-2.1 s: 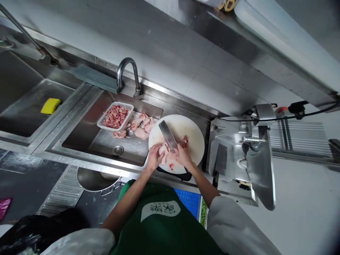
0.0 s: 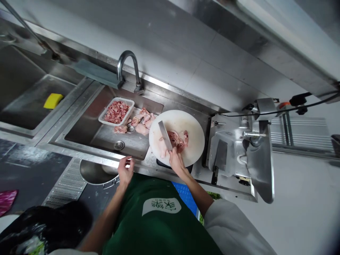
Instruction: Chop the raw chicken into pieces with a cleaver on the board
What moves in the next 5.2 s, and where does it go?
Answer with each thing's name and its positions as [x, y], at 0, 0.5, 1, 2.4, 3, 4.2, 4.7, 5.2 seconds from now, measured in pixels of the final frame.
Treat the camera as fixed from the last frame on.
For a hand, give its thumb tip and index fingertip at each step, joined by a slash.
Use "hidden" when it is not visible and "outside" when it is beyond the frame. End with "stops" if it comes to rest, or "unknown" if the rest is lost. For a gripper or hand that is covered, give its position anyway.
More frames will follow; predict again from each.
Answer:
steel cleaver: [166, 137] [163, 134] hidden [175, 128] [170, 147] [163, 136] [185, 142] [189, 148]
left hand: [132, 159]/[132, 157] [131, 156]/[132, 156] [164, 145]/[165, 144] [164, 151]/[165, 147] [166, 150]/[167, 149] [118, 167]/[117, 167] [163, 149]/[160, 146] unknown

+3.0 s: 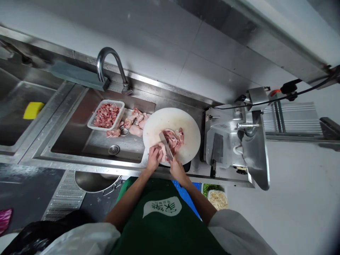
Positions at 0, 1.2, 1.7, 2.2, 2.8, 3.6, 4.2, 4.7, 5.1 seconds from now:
steel cleaver: [166, 147] [158, 137] [180, 140] [185, 146] [190, 149] [172, 138] [166, 139] [152, 136] [163, 137]
large skin-on chicken piece: [162, 152] [162, 148] [162, 148] [162, 148] [169, 147] [142, 150] [158, 145] [155, 148] [158, 146]
left hand: [162, 151]/[163, 149] [113, 175]/[113, 175] [159, 150]/[156, 147] unknown
right hand: [171, 161]/[171, 156] [164, 150]/[165, 145] [183, 154]/[183, 152] [188, 160]/[188, 159] [191, 163]/[191, 161] [177, 152]/[177, 146] [173, 153]/[174, 148] [162, 152]/[161, 147] [170, 150]/[170, 147]

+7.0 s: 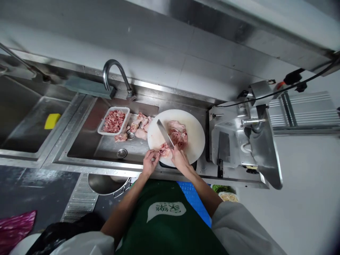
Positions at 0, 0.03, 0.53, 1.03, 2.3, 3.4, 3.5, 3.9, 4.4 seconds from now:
steel cleaver: [166, 135] [166, 131] [161, 134] [158, 139] [161, 151] [164, 141] [168, 141] [183, 142] [172, 140]
right hand: [172, 152]/[172, 147] [172, 150]/[173, 146] [168, 151]/[169, 147] [166, 156]/[166, 152] [171, 163]/[169, 158] [171, 155]/[171, 154] [175, 154]/[175, 152] [186, 157]/[187, 156] [177, 155]/[177, 153]

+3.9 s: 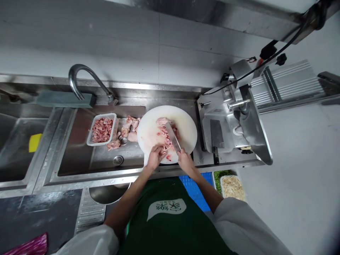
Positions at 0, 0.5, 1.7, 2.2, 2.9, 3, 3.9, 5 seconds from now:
steel cleaver: [173, 138] [162, 138] [156, 148] [159, 146] [164, 139] [157, 137] [169, 134] [153, 134]
raw chicken strip: hidden hidden hidden [161, 128] [160, 148] [156, 148] [161, 148] [153, 151]
left hand: [164, 151]/[163, 150] [161, 154]/[163, 153] [168, 132]/[172, 127] [166, 129]/[165, 126] [151, 156]/[156, 152] [145, 156]/[146, 153] [160, 149]/[158, 146] [150, 156]/[151, 154]
right hand: [179, 152]/[179, 152] [169, 153]/[170, 150] [166, 160]/[163, 155] [172, 161]/[167, 156] [171, 155]/[171, 149] [167, 153]/[167, 147] [175, 147]/[176, 145] [160, 153]/[162, 148]

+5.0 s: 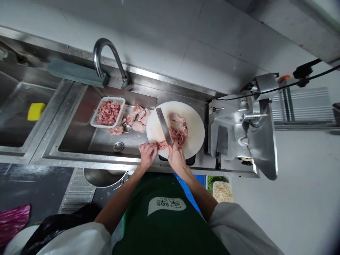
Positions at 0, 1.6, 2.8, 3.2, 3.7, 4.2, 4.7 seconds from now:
steel cleaver: [165, 127] [209, 149] [179, 139] [164, 129] [169, 136] [186, 123] [177, 132]
raw chicken chunk: hidden [178, 134] [165, 137] [164, 140] [165, 143] [168, 140] [166, 140]
left hand: [157, 148]/[158, 147] [185, 133]/[185, 133] [162, 133]/[159, 126] [158, 138]/[160, 138] [167, 138]/[167, 137] [165, 138]/[174, 135] [168, 139]/[165, 137]
right hand: [169, 148]/[170, 144] [209, 164]/[207, 164] [185, 151]/[184, 149] [171, 142]/[171, 141] [176, 148]/[175, 145] [189, 136]/[188, 136] [181, 145]/[181, 143]

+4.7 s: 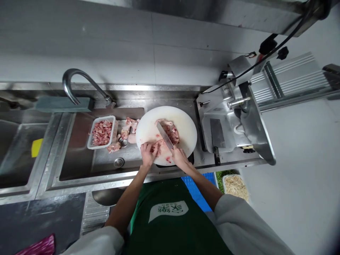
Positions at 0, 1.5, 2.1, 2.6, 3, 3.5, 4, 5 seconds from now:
steel cleaver: [165, 137] [143, 139] [142, 148] [158, 154] [170, 141] [161, 129] [150, 133] [155, 149]
raw chicken chunk: [157, 147] [151, 153] hidden hidden hidden hidden hidden hidden
raw chicken strip: hidden hidden [172, 133] [171, 130] [157, 135] [156, 147] [152, 150] [153, 155]
left hand: [157, 146]/[156, 145] [150, 154]/[151, 154] [174, 131]/[178, 131] [178, 129]/[176, 129] [163, 134]/[162, 134] [151, 155]/[152, 154] stops
right hand: [171, 150]/[172, 147] [153, 149]/[155, 148] [159, 163]/[155, 157] [167, 162]/[164, 159] [176, 152]/[175, 150] [169, 147]/[171, 144] [160, 151]/[162, 146] [163, 158]/[162, 154]

